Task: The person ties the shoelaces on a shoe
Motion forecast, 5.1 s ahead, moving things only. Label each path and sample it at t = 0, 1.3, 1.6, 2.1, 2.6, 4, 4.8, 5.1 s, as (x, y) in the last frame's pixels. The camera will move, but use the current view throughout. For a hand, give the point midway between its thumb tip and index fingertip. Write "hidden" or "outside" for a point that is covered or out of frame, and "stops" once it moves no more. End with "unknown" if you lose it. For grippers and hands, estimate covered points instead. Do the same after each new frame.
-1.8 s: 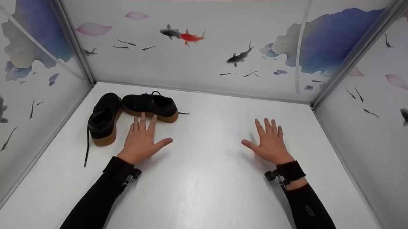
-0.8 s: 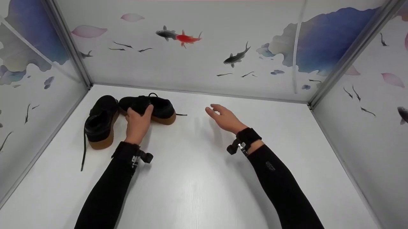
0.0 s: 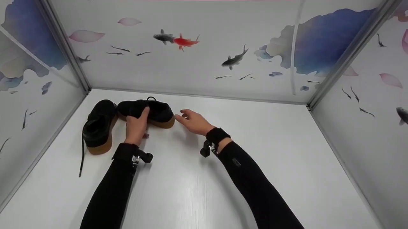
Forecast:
black shoe with tan sole: (146, 113) (147, 113) (147, 114) (151, 115) (162, 116) (201, 130) (213, 145) (213, 148)
black shoelace: (149, 100) (149, 100) (149, 100) (153, 104) (161, 106) (200, 120) (212, 132) (212, 135)
left hand: (142, 111) (144, 112) (144, 114) (150, 113) (158, 113) (198, 127) (210, 140) (209, 142)
right hand: (182, 114) (172, 114) (171, 114) (170, 116) (174, 118) (211, 137) (225, 151) (226, 153)

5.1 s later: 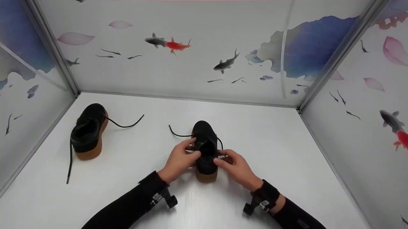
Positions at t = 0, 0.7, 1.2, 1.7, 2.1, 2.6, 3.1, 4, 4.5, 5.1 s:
black shoe with tan sole: (205, 151) (206, 158) (207, 162) (206, 162) stops
black shoelace: (204, 138) (205, 144) (206, 146) (206, 147) (206, 149) (207, 152) (210, 150) (212, 139) (213, 129) (214, 124)
left hand: (201, 146) (202, 153) (202, 157) (203, 157) (202, 160) (207, 157) (213, 154) (210, 136) (209, 118) (210, 112)
right hand: (218, 156) (221, 161) (222, 164) (221, 163) (221, 165) (220, 162) (217, 155) (221, 136) (227, 117) (232, 109)

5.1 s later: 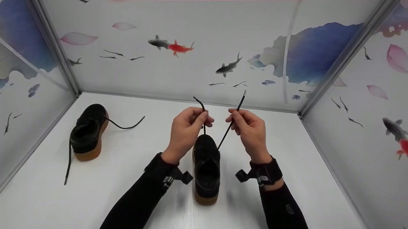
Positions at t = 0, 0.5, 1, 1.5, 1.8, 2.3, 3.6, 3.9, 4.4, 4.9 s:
black shoelace: (215, 128) (215, 126) (214, 121) (215, 119) (215, 117) (216, 116) (215, 117) (215, 117) stops
left hand: (212, 115) (211, 112) (214, 109) (219, 109) (222, 109) (223, 110) (224, 111) (223, 112) (221, 115) (218, 117)
right hand: (234, 113) (233, 113) (231, 105) (228, 95) (225, 92) (222, 90) (226, 105) (229, 109) (233, 109) (233, 112)

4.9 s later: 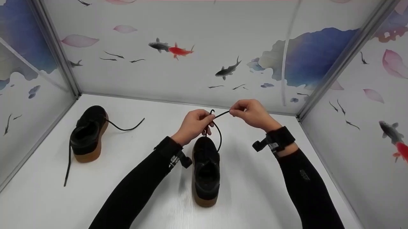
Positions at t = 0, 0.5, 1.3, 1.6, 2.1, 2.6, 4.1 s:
black shoelace: (215, 123) (213, 125) (211, 131) (210, 130) (211, 131) (212, 130) (209, 141)
left hand: (218, 119) (215, 122) (214, 123) (212, 124) (214, 125) (214, 124) (191, 133)
right hand: (233, 114) (228, 121) (216, 133) (221, 131) (218, 141) (221, 136) (242, 132)

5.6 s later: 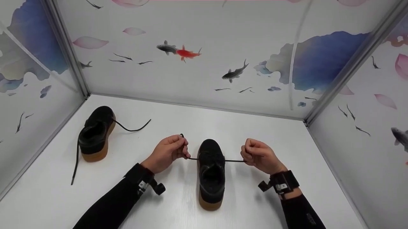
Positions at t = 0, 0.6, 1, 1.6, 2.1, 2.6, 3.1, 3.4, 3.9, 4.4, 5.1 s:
left hand: (189, 144) (190, 146) (191, 148) (191, 150) (196, 152) (197, 153) (195, 148) (198, 147) (198, 151) stops
right hand: (251, 151) (250, 153) (251, 153) (253, 154) (249, 149) (243, 149) (241, 150) (240, 149) (238, 154) (242, 160) (241, 161)

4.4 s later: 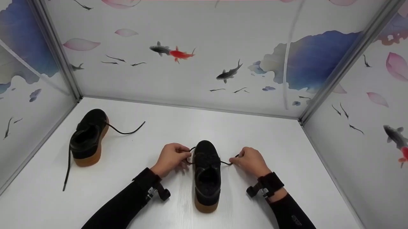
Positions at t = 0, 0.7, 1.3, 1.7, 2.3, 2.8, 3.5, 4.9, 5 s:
black shoelace: (209, 161) (209, 162) (209, 160) (209, 160) (212, 157) (204, 156) (202, 157) stops
right hand: (238, 160) (236, 162) (236, 158) (236, 155) (225, 131) (217, 136) (207, 163) stops

